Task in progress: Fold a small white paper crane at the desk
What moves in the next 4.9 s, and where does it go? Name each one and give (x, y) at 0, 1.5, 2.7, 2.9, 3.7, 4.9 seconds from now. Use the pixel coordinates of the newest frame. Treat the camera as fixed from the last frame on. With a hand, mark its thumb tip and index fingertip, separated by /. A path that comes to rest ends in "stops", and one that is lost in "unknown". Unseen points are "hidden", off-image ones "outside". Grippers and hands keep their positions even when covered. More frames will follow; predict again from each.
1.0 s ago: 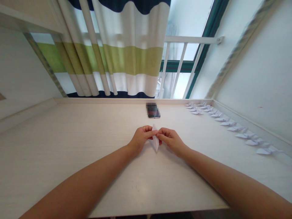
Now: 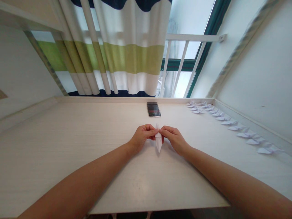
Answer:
white folded paper crane: (158, 138) (158, 128) (152, 126) (152, 129) (159, 134) (157, 126)
left hand: (159, 130)/(155, 134) (158, 127)/(154, 131) (156, 125)/(156, 129) (154, 125)/(153, 128) (157, 128)/(155, 126) (157, 128)/(155, 129)
right hand: (159, 129)/(161, 137) (157, 130)/(160, 132) (156, 133)/(154, 129) (154, 137)/(151, 129) (161, 132)/(157, 130) (160, 129)/(160, 130)

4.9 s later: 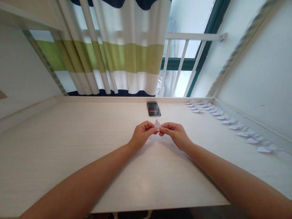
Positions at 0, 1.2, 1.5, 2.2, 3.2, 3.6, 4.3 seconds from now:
right hand: (160, 128)/(160, 129) (158, 131)/(162, 130) (158, 131)/(161, 127) (157, 132)/(160, 133) (161, 130)/(161, 130) (159, 128)/(158, 129) (157, 133)/(158, 135)

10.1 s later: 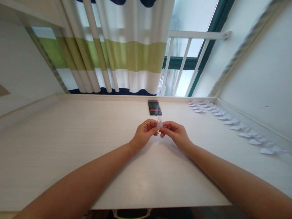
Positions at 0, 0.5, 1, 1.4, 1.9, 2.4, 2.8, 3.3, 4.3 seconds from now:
left hand: (161, 128)/(157, 125) (159, 129)/(159, 127) (160, 129)/(159, 129) (161, 130)/(155, 126) (160, 128)/(151, 123) (160, 127)/(149, 122) (162, 130)/(150, 123) (159, 129)/(149, 123) (153, 122)/(155, 125)
right hand: (161, 129)/(161, 126) (163, 129)/(162, 128) (164, 130)/(162, 130) (162, 129)/(165, 124) (159, 128)/(160, 130) (159, 129)/(162, 130) (160, 130)/(163, 133) (159, 130)/(161, 131) (162, 126)/(165, 129)

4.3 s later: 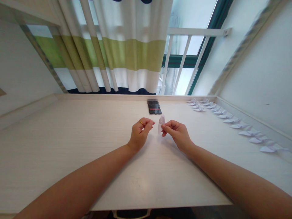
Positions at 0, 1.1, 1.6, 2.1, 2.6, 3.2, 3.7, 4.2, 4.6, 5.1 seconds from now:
left hand: (152, 122)/(155, 124) (159, 126)/(158, 123) (160, 128)/(155, 124) (160, 129)/(157, 123) (159, 130)/(157, 125) (157, 130)/(157, 128) (159, 131)/(157, 128) (158, 127)/(157, 127) stops
right hand: (161, 126)/(164, 129) (161, 128)/(164, 125) (161, 128)/(164, 125) (161, 128)/(163, 125) (160, 128)/(162, 124) (162, 129)/(160, 129) (162, 130)/(161, 130) (163, 129)/(160, 129) (160, 130)/(161, 125) (161, 128)/(164, 121)

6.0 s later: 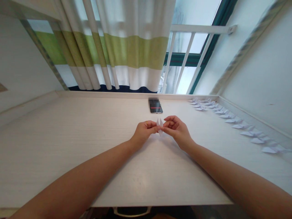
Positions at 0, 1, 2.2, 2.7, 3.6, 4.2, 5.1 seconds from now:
left hand: (162, 127)/(160, 127) (164, 129)/(161, 130) (164, 129)/(160, 132) (164, 129)/(159, 132) (165, 131)/(162, 134) (163, 127)/(161, 130) (162, 127)/(160, 127)
right hand: (161, 127)/(165, 121) (163, 124)/(162, 127) (166, 120)/(165, 127) (162, 127)/(164, 130) (163, 126)/(164, 131) (168, 120)/(165, 121) (161, 127)/(163, 128)

